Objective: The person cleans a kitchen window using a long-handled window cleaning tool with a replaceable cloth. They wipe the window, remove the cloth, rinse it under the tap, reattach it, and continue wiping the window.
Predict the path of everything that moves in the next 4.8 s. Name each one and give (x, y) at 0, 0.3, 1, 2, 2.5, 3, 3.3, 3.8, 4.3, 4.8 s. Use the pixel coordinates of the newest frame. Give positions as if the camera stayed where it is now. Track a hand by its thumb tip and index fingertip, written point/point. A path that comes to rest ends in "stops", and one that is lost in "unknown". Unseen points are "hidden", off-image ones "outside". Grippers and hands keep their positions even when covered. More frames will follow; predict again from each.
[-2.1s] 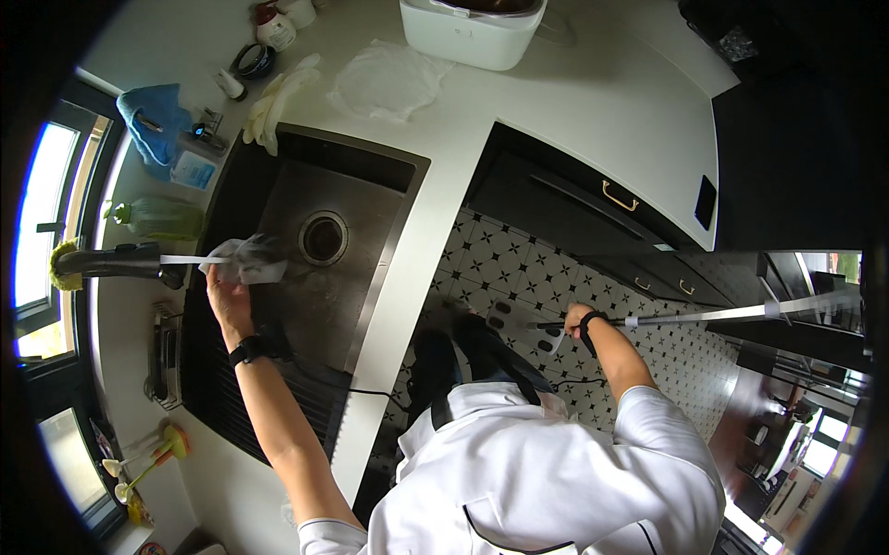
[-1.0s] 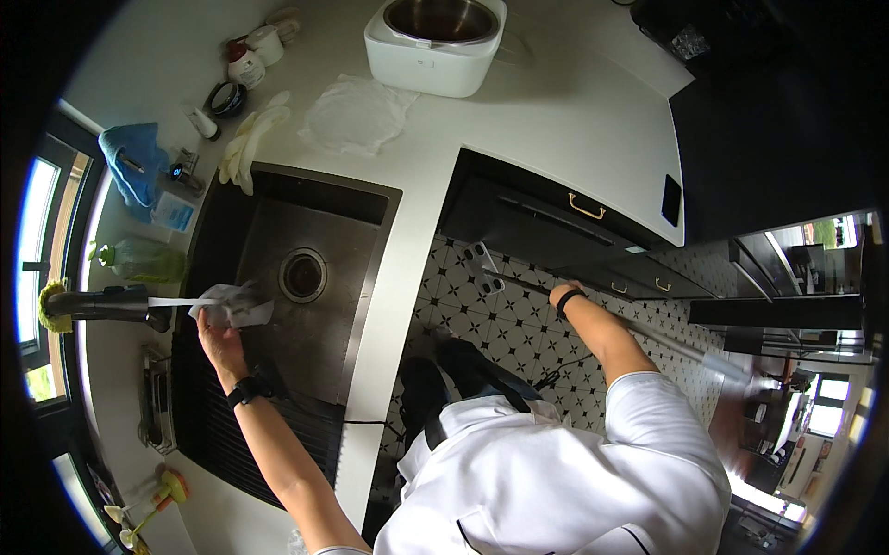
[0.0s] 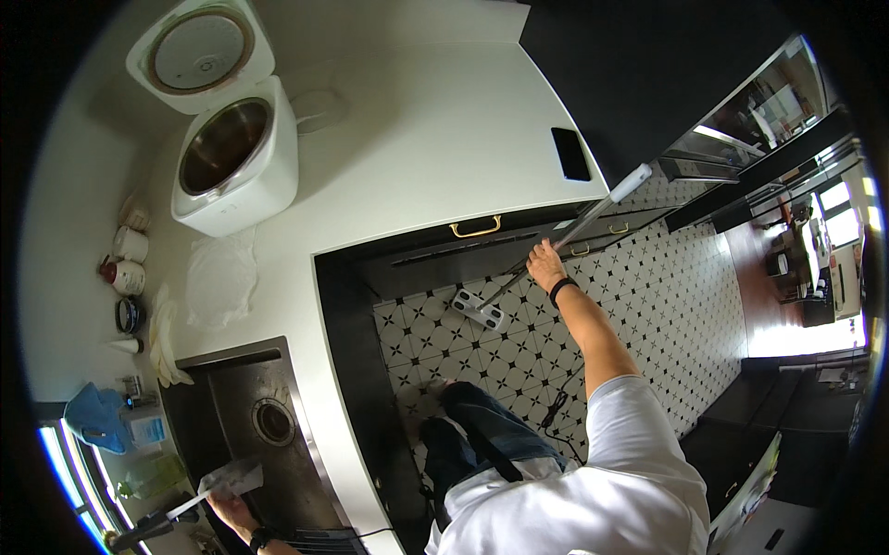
long-handled flat mop with white head: (545, 254) (554, 239) (527, 271) (503, 457) stops
white mop cloth: (232, 479) (227, 477) (225, 478) (203, 470) (212, 462) (205, 463) (205, 462) (195, 469) (202, 467) (215, 461)
left hand: (208, 492)/(208, 481) (201, 490)/(199, 482) (205, 480)/(202, 477) (216, 491)/(206, 485) (212, 476)/(216, 467) (216, 474)/(213, 464) (214, 481)/(211, 471) (199, 473)/(188, 464) (218, 480)/(227, 463) (226, 478)/(230, 471)
right hand: (542, 268)/(536, 260) (549, 250)/(544, 247) (513, 278)/(501, 276) (184, 456)/(185, 460) (192, 458)/(192, 456) (182, 457)/(188, 458) (178, 444)/(185, 444) (186, 458)/(199, 466) (182, 456)/(183, 459) (187, 456)/(187, 453)

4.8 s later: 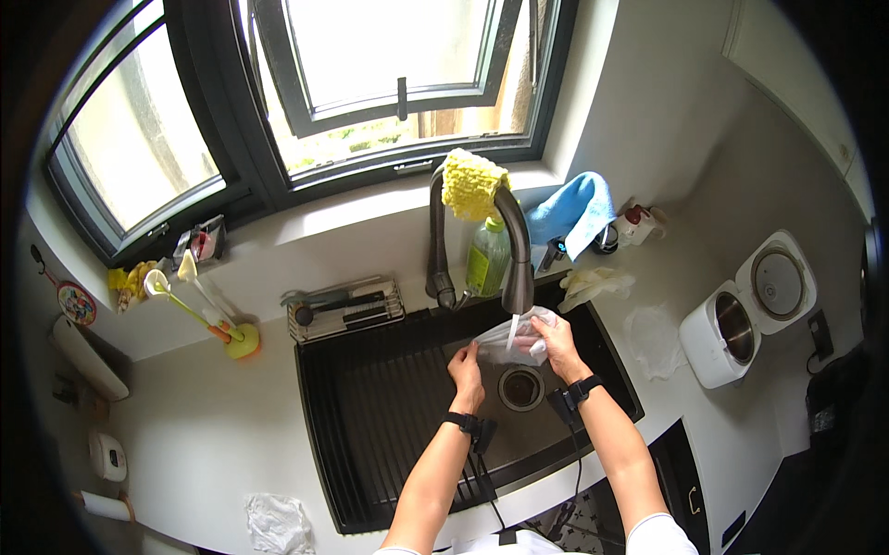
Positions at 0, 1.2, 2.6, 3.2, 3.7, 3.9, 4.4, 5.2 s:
white mop cloth: (511, 340) (507, 338) (501, 333) (506, 334) (501, 337) (493, 323) (492, 341) (492, 368)
left hand: (474, 341)/(479, 345) (496, 323)/(501, 319) (488, 325)/(491, 315) (490, 320)/(496, 320) (475, 327)/(503, 331) (485, 324)/(496, 322) (481, 337)/(498, 330) (496, 367)/(493, 361)
right hand: (533, 318)/(527, 314) (509, 321)/(506, 323) (505, 334)/(509, 329) (519, 311)/(518, 313) (506, 333)/(495, 324) (493, 341)/(491, 329) (453, 326)/(461, 289) (548, 421)/(538, 378)

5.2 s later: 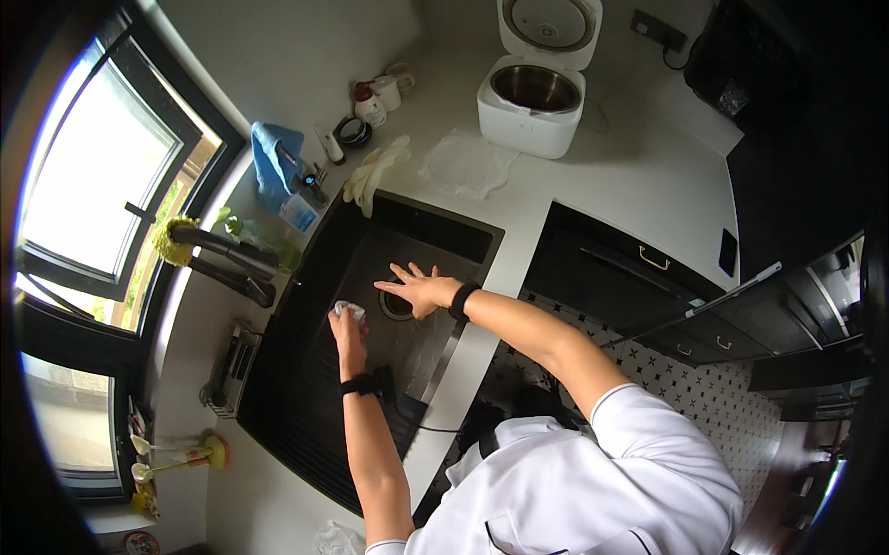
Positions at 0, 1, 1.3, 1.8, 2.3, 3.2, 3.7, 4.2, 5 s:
long-handled flat mop with white head: (681, 318) (681, 318) (681, 318) (681, 318) (681, 318) (681, 318) (719, 287) (702, 330) (725, 298)
white mop cloth: (349, 311) (359, 339) (359, 337) (362, 330) (360, 315) (346, 320) (349, 309) (355, 315) (390, 297)
spread-out white wipe: (468, 164) (465, 165) (486, 202) (507, 199) (508, 201) stops
left hand: (348, 307)/(347, 304) (355, 336)/(355, 330) (354, 334)/(354, 326) (356, 326)/(357, 321) (358, 315)/(352, 309) (326, 316)/(325, 314) (328, 307)/(322, 304) (320, 297)/(324, 297) (369, 268)/(370, 258)
right hand: (420, 310)/(382, 286) (451, 193)/(452, 174) (486, 207)/(482, 205) (534, 177)/(511, 182) (508, 213)/(501, 187) (667, 310)/(665, 305) (677, 334)/(676, 337) (688, 373)/(694, 365) unknown

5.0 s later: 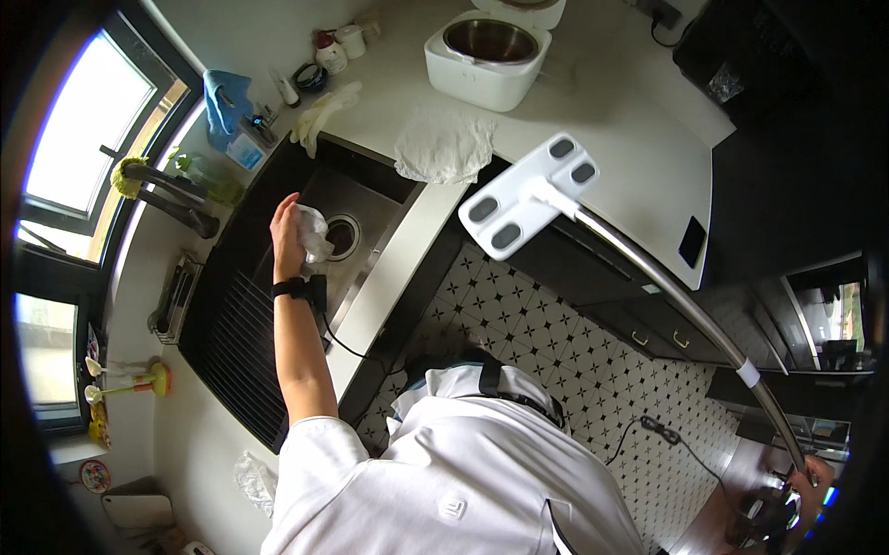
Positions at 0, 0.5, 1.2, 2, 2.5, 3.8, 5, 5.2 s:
long-handled flat mop with white head: (674, 284) (485, 198) (425, 178) (387, 196) (374, 225) (386, 247) (375, 262) (378, 261)
white mop cloth: (313, 233) (315, 201) (276, 202) (257, 229) (263, 223) (275, 213) (278, 218) (283, 217)
left hand: (295, 204)/(299, 194) (244, 172)/(273, 151) (246, 132)/(242, 129) (251, 207)/(247, 170) (230, 206)/(238, 183) (232, 166)/(248, 172) (270, 194)/(257, 178) (278, 188)/(262, 192)
right hand: (797, 487)/(810, 464) (694, 321)/(698, 312) (485, 223)/(471, 199) (325, 144)/(329, 133) (333, 187)/(337, 188) (332, 238)/(332, 236) (326, 260)/(330, 261) (328, 262)/(332, 262)

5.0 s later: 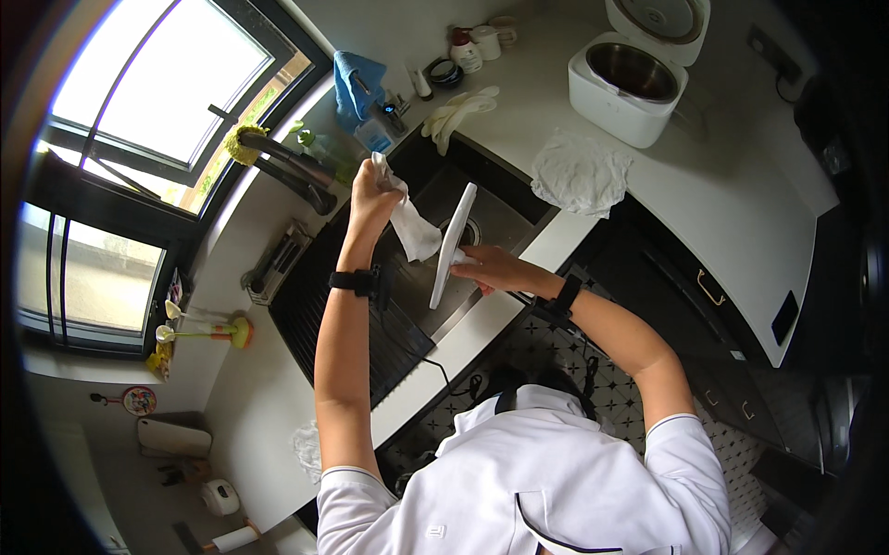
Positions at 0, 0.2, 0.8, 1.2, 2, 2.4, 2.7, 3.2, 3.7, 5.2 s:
long-handled flat mop with white head: (507, 287) (508, 287) (497, 278) (511, 268) (507, 242) (509, 231) (509, 224) (504, 236) (507, 245) (532, 250)
white mop cloth: (407, 215) (412, 216) (445, 199) (424, 167) (465, 156) (456, 159) (454, 158) (438, 178) (447, 176) (489, 198)
left hand: (402, 190)/(389, 171) (411, 185)/(393, 186) (425, 159)/(424, 176) (436, 185)/(433, 148) (415, 199)/(424, 171) (398, 217)/(393, 211) (389, 243)/(384, 237) (396, 235)/(364, 216) (421, 223)/(413, 217) (404, 212)/(410, 208)
right hand: (452, 270)/(453, 269) (453, 272)/(455, 270) (439, 262)/(451, 268) (439, 224)/(452, 237) (461, 189)/(464, 203) (467, 183)/(470, 193) (473, 170)/(473, 182) (467, 190)/(469, 200) (459, 203)/(468, 218) (517, 219)/(508, 190)

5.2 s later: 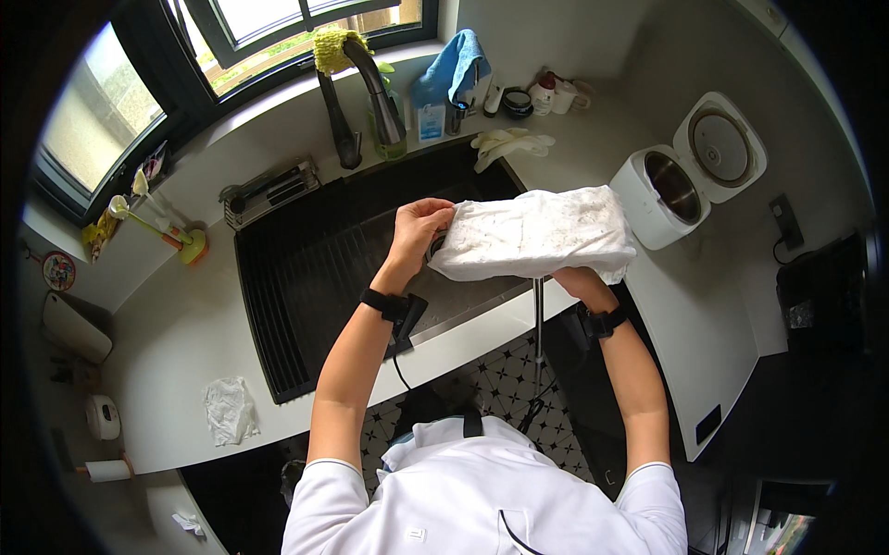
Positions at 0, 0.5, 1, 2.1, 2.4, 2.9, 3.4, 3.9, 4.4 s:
long-handled flat mop with white head: (539, 294) (540, 297) (542, 299) (482, 251) (467, 261) (471, 251) (473, 249) (488, 236) (493, 228)
white mop cloth: (535, 234) (532, 240) (539, 240) (497, 197) (467, 224) (493, 220) (461, 201) (480, 189) (522, 194)
left hand: (453, 208)/(456, 206) (438, 206)/(434, 197) (475, 209)/(478, 227) (496, 197)/(485, 154) (476, 184)/(481, 178) (501, 183)/(507, 179) (484, 159)/(488, 138) (488, 226)/(470, 193) (486, 209)/(482, 194)
right hand: (540, 262)/(539, 233) (539, 266)/(542, 236) (543, 266)/(548, 231) (461, 227)/(466, 222) (445, 237)/(448, 230) (453, 227)/(453, 218) (456, 228)/(459, 218) (472, 216)/(475, 213) (479, 215)/(481, 212)

